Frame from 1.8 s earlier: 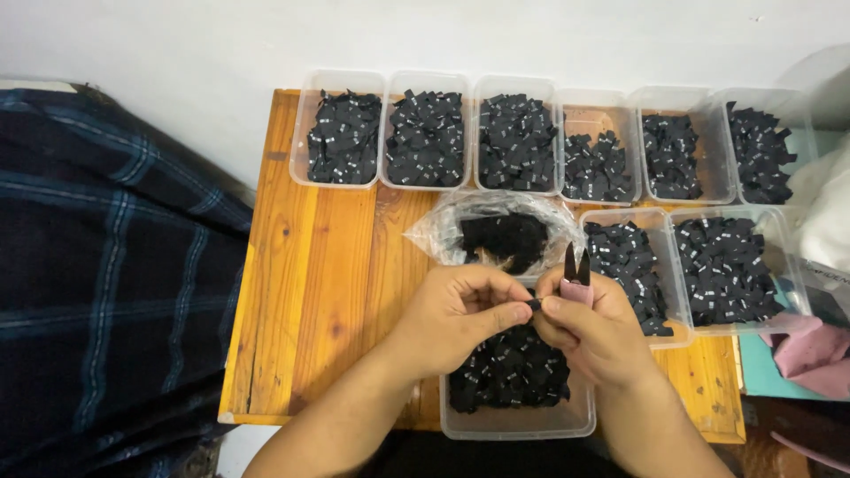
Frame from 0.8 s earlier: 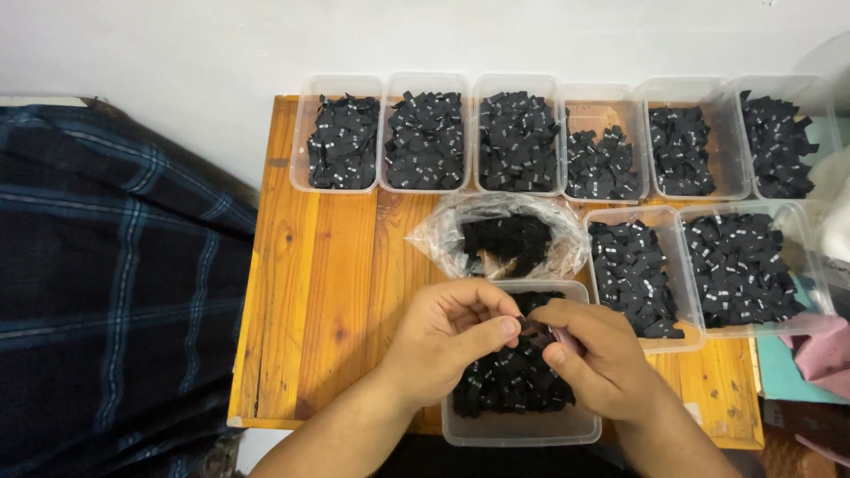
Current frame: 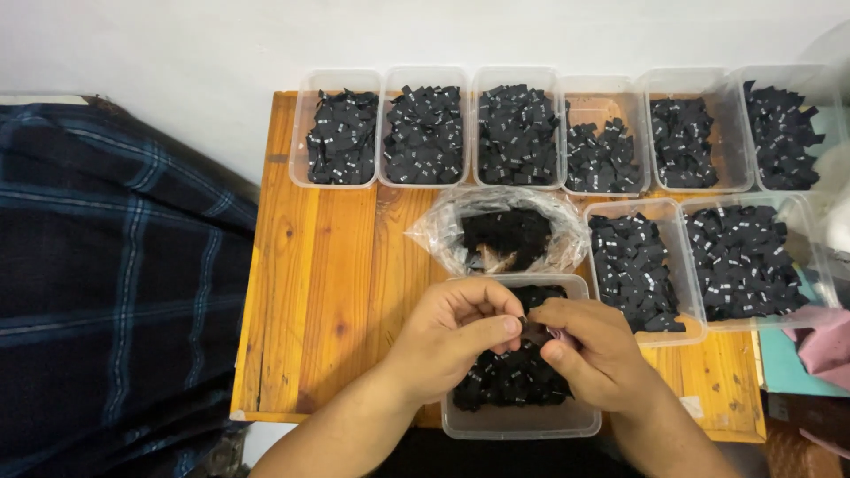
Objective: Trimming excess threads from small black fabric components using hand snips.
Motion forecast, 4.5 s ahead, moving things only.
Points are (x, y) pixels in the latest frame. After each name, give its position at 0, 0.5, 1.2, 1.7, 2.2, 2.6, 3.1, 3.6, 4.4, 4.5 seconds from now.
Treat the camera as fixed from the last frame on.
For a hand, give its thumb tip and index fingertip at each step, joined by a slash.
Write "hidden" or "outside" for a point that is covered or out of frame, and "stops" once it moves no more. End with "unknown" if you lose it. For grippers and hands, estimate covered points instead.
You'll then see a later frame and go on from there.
pink-handled thread snips: (550, 332) (551, 331) (551, 328) (551, 332) (553, 338) (555, 339) (559, 328) (560, 319) (543, 313) (541, 313)
small black fabric tag: (523, 321) (526, 322) (526, 321) (526, 322) (528, 326) (528, 325) (521, 312) (526, 305) (516, 301) (516, 302)
left hand: (520, 323)/(520, 326) (523, 322)/(523, 327) (522, 321)/(522, 323) (523, 323)/(523, 325) (523, 326)/(525, 328) (523, 325)/(526, 326) (514, 310)/(517, 314) (516, 307)/(521, 298) (507, 305)/(511, 293) (507, 305)/(511, 296)
right hand: (547, 344)/(526, 332) (549, 343)/(528, 335) (548, 337)/(531, 334) (546, 343)/(530, 335) (544, 348)/(528, 341) (542, 348)/(532, 341) (556, 339)/(537, 330) (553, 328)/(533, 320) (539, 325)/(524, 312) (539, 322)/(525, 310)

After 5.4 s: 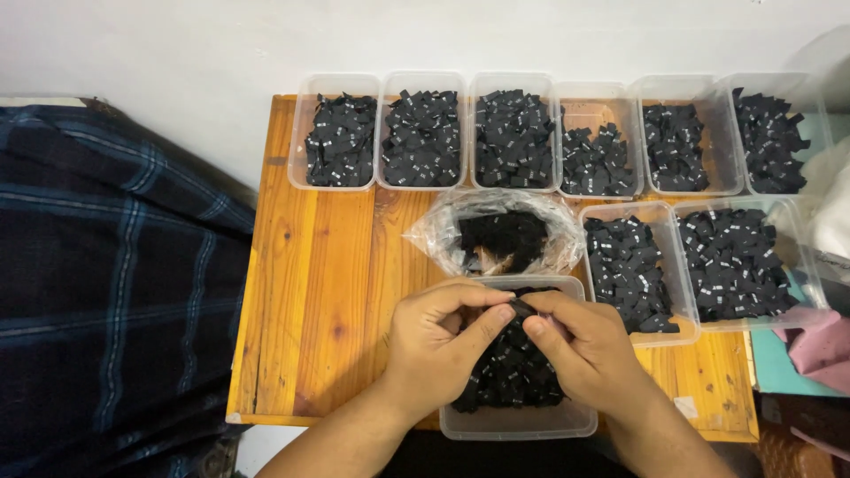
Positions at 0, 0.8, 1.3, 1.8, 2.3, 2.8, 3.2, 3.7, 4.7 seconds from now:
pink-handled thread snips: (533, 312) (522, 304) (514, 298) (553, 292) (568, 299) (673, 289) (643, 290) (617, 291) (594, 298)
small black fabric tag: (514, 304) (507, 295) (501, 291) (505, 294) (519, 302) (615, 285) (580, 293) (563, 301) (541, 293)
left hand: (510, 309)/(513, 300) (503, 302)/(503, 294) (496, 298)/(494, 289) (499, 305)/(499, 264) (515, 316)/(516, 284) (522, 320)/(529, 296) (550, 308)/(560, 291) (552, 310)/(559, 304) (541, 303)/(537, 294)
right hand: (529, 321)/(516, 309) (521, 309)/(509, 306) (512, 302)/(497, 306) (526, 300)/(520, 292) (537, 301)/(536, 303) (635, 289)/(632, 303) (606, 291)/(600, 297) (580, 291)/(575, 306) (550, 299)/(548, 300)

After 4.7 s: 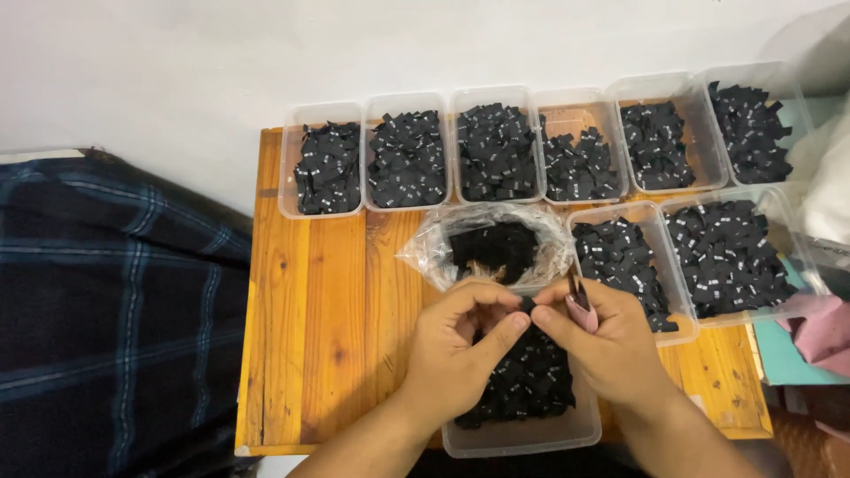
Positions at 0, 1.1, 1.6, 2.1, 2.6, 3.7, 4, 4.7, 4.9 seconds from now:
pink-handled thread snips: (580, 305) (543, 327) (538, 326) (534, 321) (572, 318) (747, 286) (745, 285) (566, 342) (552, 345)
small black fabric tag: (526, 305) (510, 313) (513, 317) (516, 315) (523, 319) (732, 271) hidden hidden hidden
left hand: (524, 316)/(519, 308) (501, 318)/(506, 309) (509, 323)/(511, 318) (510, 322)/(513, 318) (512, 325)/(515, 288) (481, 363)/(523, 353) (517, 351)/(537, 325) (498, 339)/(498, 307) (495, 337)/(494, 307)
right hand: (538, 310)/(536, 311) (539, 335)/(519, 318) (533, 333)/(513, 321) (537, 327)/(516, 317) (538, 326)/(531, 315) (724, 275)/(725, 277) (724, 277)/(724, 254) (530, 349)/(518, 319) (512, 354)/(514, 338)

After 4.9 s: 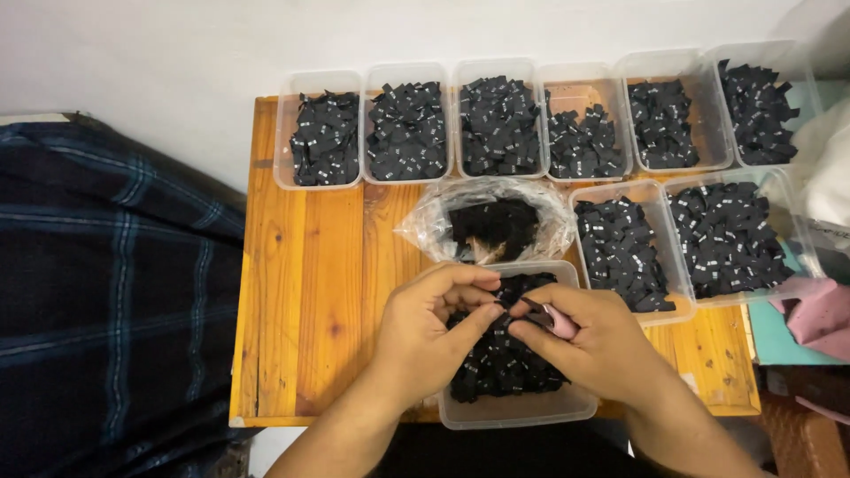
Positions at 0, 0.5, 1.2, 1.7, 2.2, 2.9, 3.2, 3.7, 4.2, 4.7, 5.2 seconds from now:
pink-handled thread snips: (554, 320) (547, 318) (563, 296) (566, 294) (568, 294) (552, 293) (533, 306) stops
left hand: (498, 310)/(498, 280) (497, 303)/(494, 279) (503, 310)/(514, 316) (517, 314)/(511, 288) (514, 305)/(513, 298) (496, 293)/(499, 289) (495, 293)/(499, 292) (502, 300)/(508, 300) stops
right hand: (513, 329)/(515, 313) (510, 323)/(515, 321) (530, 307)/(521, 316) (522, 298)/(522, 307) (524, 297)/(525, 306) (549, 298)/(517, 290) (532, 312)/(519, 316) (527, 314)/(515, 319) (527, 315)/(520, 325) stops

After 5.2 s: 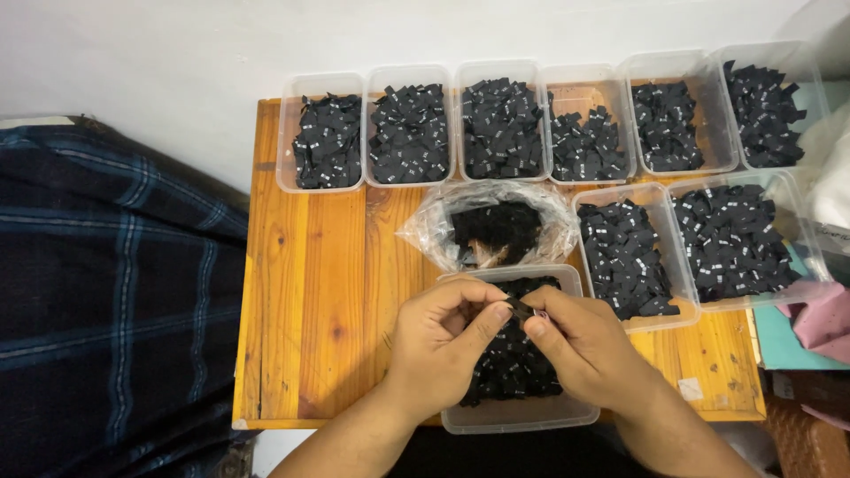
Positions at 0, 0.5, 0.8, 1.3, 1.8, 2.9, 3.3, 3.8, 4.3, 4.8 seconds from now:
pink-handled thread snips: (533, 312) (531, 311) (530, 311) (537, 307) (532, 314) (531, 306) (554, 315) (566, 314) (565, 316) (557, 316)
left hand: (506, 308)/(508, 305) (507, 307)/(509, 306) (508, 308)/(506, 306) (505, 306)/(504, 304) (508, 311)/(508, 311) (505, 307)/(506, 309) (500, 303)/(512, 293) (518, 321)/(524, 304) stops
right hand: (531, 320)/(524, 332) (530, 317)/(520, 328) (531, 317)/(522, 327) (537, 313)/(525, 323) (528, 322)/(520, 332) (535, 310)/(527, 328) (529, 329)/(520, 312) (529, 317)/(532, 320) (526, 316)/(522, 315) (521, 316)/(519, 314)

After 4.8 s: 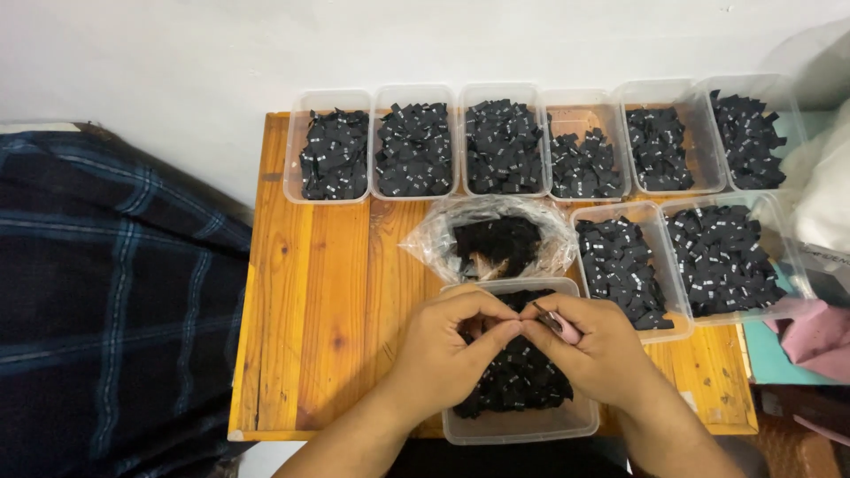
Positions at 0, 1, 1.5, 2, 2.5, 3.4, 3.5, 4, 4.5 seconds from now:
left hand: (520, 325)/(521, 327) (516, 326)/(516, 324) (515, 326)/(516, 321) (516, 327)/(514, 325) (511, 326)/(513, 310) (515, 324)/(518, 321) (515, 325)/(519, 321) (512, 317)/(521, 313) (516, 310)/(514, 308)
right hand: (524, 325)/(522, 323) (522, 329)/(521, 316) (526, 327)/(524, 314) (524, 334)/(528, 330) (531, 329)/(532, 323) (526, 327)/(526, 324) (524, 327)/(525, 324) (527, 320)/(528, 324) (536, 313)/(533, 306)

